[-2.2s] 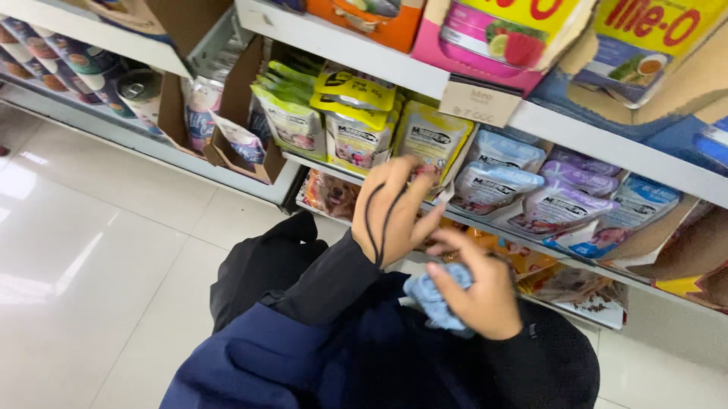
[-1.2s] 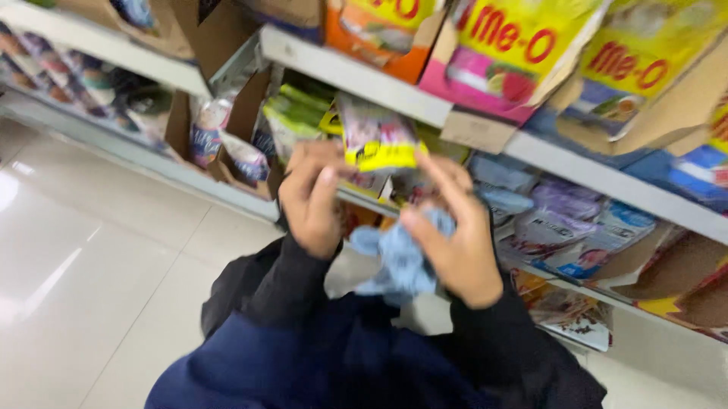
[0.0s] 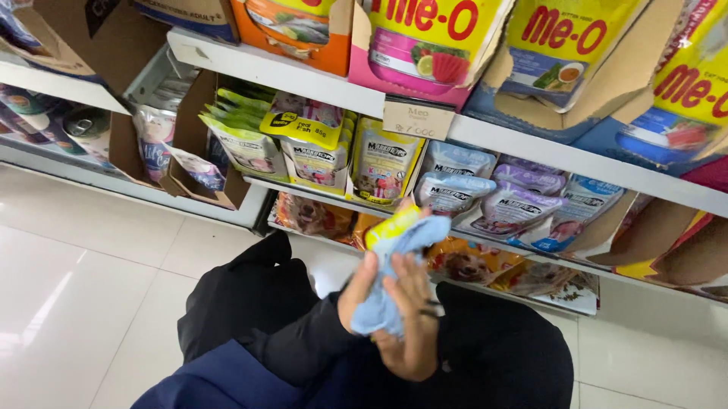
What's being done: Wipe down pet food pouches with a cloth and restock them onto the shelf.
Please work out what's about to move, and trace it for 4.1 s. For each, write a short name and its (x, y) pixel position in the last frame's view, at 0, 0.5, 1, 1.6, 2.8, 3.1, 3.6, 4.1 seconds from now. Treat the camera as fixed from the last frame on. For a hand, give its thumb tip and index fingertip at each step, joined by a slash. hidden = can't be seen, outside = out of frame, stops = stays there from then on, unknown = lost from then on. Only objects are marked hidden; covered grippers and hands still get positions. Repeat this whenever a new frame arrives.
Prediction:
light blue cloth: (390, 278) (382, 281) (403, 263) (438, 289) (437, 253) (377, 326) (391, 319) (391, 316)
yellow pet food pouch: (392, 244) (398, 253) (387, 265) (411, 302) (391, 298) (341, 242) (406, 261) (384, 218)
left hand: (370, 251)/(405, 217) (362, 248)/(413, 244) (378, 262)/(424, 231) (404, 259)/(408, 231) (380, 248)/(422, 246) (324, 234)/(318, 175) (394, 270)/(378, 210) (364, 218)/(361, 193)
right hand: (381, 322)/(394, 271) (378, 322)/(375, 292) (405, 293)/(420, 260) (454, 283)/(459, 241) (435, 271)/(453, 236) (385, 308)/(395, 255) (422, 271)/(422, 249) (391, 294)/(397, 258)

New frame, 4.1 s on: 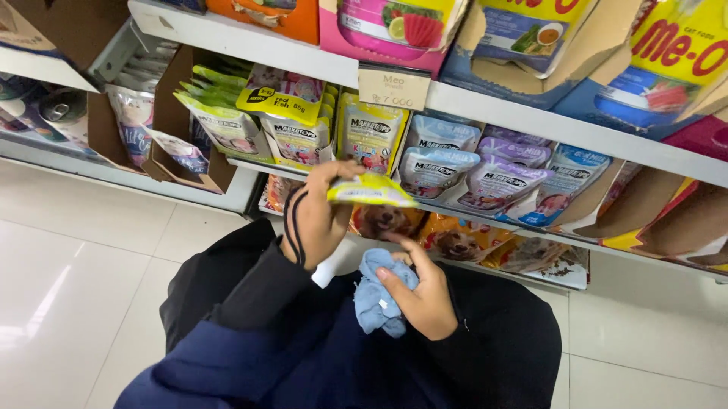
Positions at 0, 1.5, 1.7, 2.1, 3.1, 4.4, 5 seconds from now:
light blue cloth: (381, 293) (368, 299) (365, 302) (361, 303) (354, 309) (400, 209) (369, 237)
yellow pet food pouch: (371, 193) (397, 136) (391, 133) (387, 134) (383, 134) (372, 137) (371, 136)
left hand: (351, 195)/(346, 168) (355, 153)/(382, 107) (357, 150)/(369, 104) (350, 157)/(376, 109) (375, 158)/(409, 131) (386, 192)/(391, 139) (386, 186)/(388, 147)
right hand: (380, 272)/(386, 237) (366, 288)/(368, 260) (363, 289)/(366, 261) (358, 292)/(360, 265) (349, 300)/(349, 272) (397, 176)/(405, 132) (358, 216)/(359, 171)

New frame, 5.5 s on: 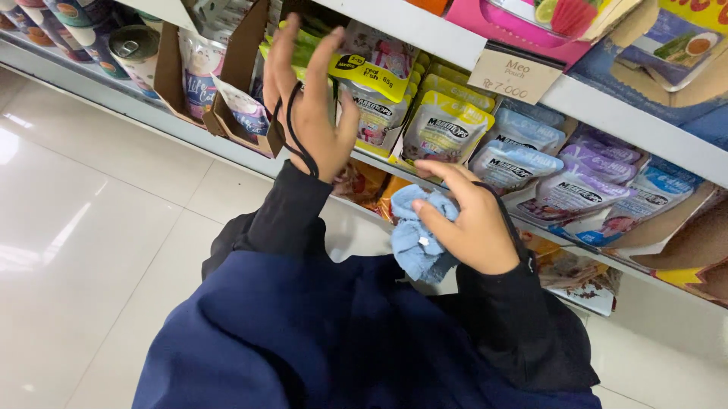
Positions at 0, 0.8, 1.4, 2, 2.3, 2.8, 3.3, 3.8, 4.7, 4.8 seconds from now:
light blue cloth: (421, 233) (413, 260) (465, 312) (455, 203) (422, 239) (416, 242) (490, 213) (439, 225) (488, 221) (442, 234)
yellow pet food pouch: (373, 62) (396, 110) (434, 224) (416, 248) (429, 205) (427, 219) (425, 248) (418, 248) (427, 250) (422, 230)
left hand: (341, 94)/(333, 40) (365, 147)/(377, 131) (382, 172)/(442, 183) (417, 204)/(453, 205) (363, 156)/(448, 155) (379, 174)/(445, 175) (413, 218)/(448, 231) (391, 208)/(429, 220) (426, 238)/(458, 222) (416, 217)/(445, 200)
right hand: (417, 206)/(422, 163) (430, 207)/(421, 171) (458, 259)/(439, 242) (427, 228)/(457, 183) (389, 268)/(385, 246) (402, 265)/(399, 245) (472, 235)/(482, 221) (430, 244)/(433, 228) (477, 225)/(494, 208) (427, 248)/(436, 234)

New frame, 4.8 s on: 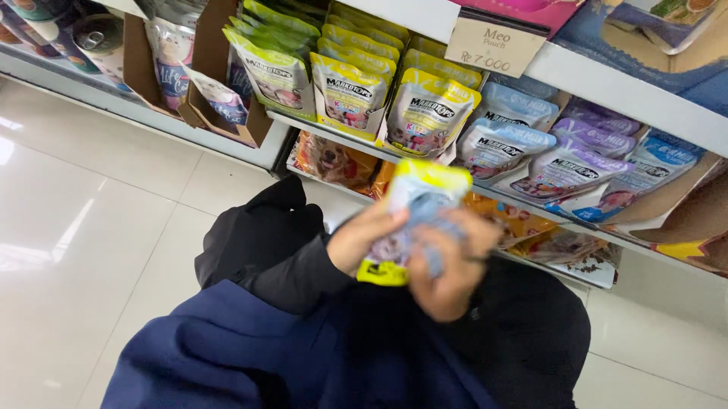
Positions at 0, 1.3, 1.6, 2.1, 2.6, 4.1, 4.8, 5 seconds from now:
light blue cloth: (430, 227) (464, 220) (462, 246) (477, 296) (471, 219) (452, 180) (459, 176) (460, 178)
yellow pet food pouch: (409, 223) (401, 260) (395, 215) (452, 223) (437, 126) (427, 117) (440, 108) (451, 106)
left hand: (401, 210)/(432, 189) (395, 223)/(430, 232) (394, 220)/(421, 159) (409, 244)/(407, 184) (408, 190)/(411, 152) (417, 186)/(412, 160) (416, 194)/(411, 149) (413, 194)/(411, 142)
right hand: (415, 243)/(423, 228) (459, 220)/(466, 201) (475, 238)/(467, 227) (486, 239)/(467, 235) (478, 143)/(459, 132) (450, 117)/(473, 105) (465, 107)/(486, 108) (482, 107)/(505, 124)

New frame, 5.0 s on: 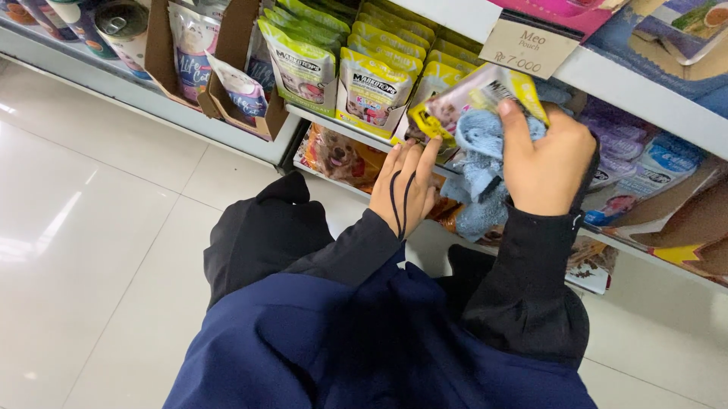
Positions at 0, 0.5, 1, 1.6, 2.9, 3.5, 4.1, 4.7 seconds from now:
light blue cloth: (480, 173) (470, 152) (461, 160) (463, 160) (440, 188) (435, 194) (374, 191) (307, 114)
yellow pet food pouch: (475, 102) (454, 96) (448, 99) (442, 102) (443, 113) (448, 112) (449, 122) (449, 122)
bunch of green pet food pouches: (300, 68) (300, 68) (300, 68) (300, 68) (300, 68) (300, 68) (300, 68) (279, 48)
left hand: (430, 188)/(434, 136) (425, 188)/(426, 143) (428, 198)/(421, 164) (438, 208)/(436, 156) (442, 195)/(442, 140) (438, 181)/(446, 146) (265, 84)/(267, 58) (237, 79)/(271, 58)
right hand: (507, 104)/(527, 123) (476, 96)/(496, 95) (458, 102)/(483, 105) (452, 101)/(480, 107) (447, 148)/(453, 104) (438, 148)/(461, 97) (366, 153)/(371, 100) (289, 55)/(296, 43)

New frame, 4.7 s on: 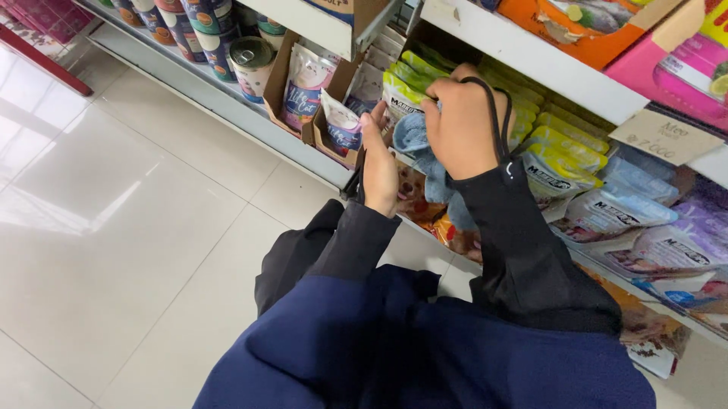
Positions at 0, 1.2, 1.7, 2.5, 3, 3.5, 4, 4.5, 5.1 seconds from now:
light blue cloth: (427, 159) (558, 319) (647, 293) (621, 240) (596, 296) (609, 275) (603, 281) (595, 271) (590, 267)
bunch of green pet food pouches: (407, 97) (540, 232) (637, 184) (612, 171) (625, 183) (643, 165) stops
bunch of green pet food pouches: hidden (418, 109) (418, 109) (418, 109) (418, 109) (418, 109) (418, 109) (432, 113) (463, 108)
left hand: (363, 118)/(386, 101) (507, 231)/(505, 188) (606, 178)/(596, 115) (593, 119)/(583, 92) (590, 129)/(597, 105) (599, 160)/(604, 117) (413, 134)/(425, 98) (423, 126)/(429, 100) (446, 112)/(468, 87)
right hand: (423, 106)/(431, 97) (611, 252)/(599, 248) (705, 249)/(694, 230) (691, 195)/(711, 162) (574, 261)/(580, 212) (630, 221)/(682, 166) (624, 236)/(624, 207) (611, 226)/(611, 203) (605, 228)/(602, 207)

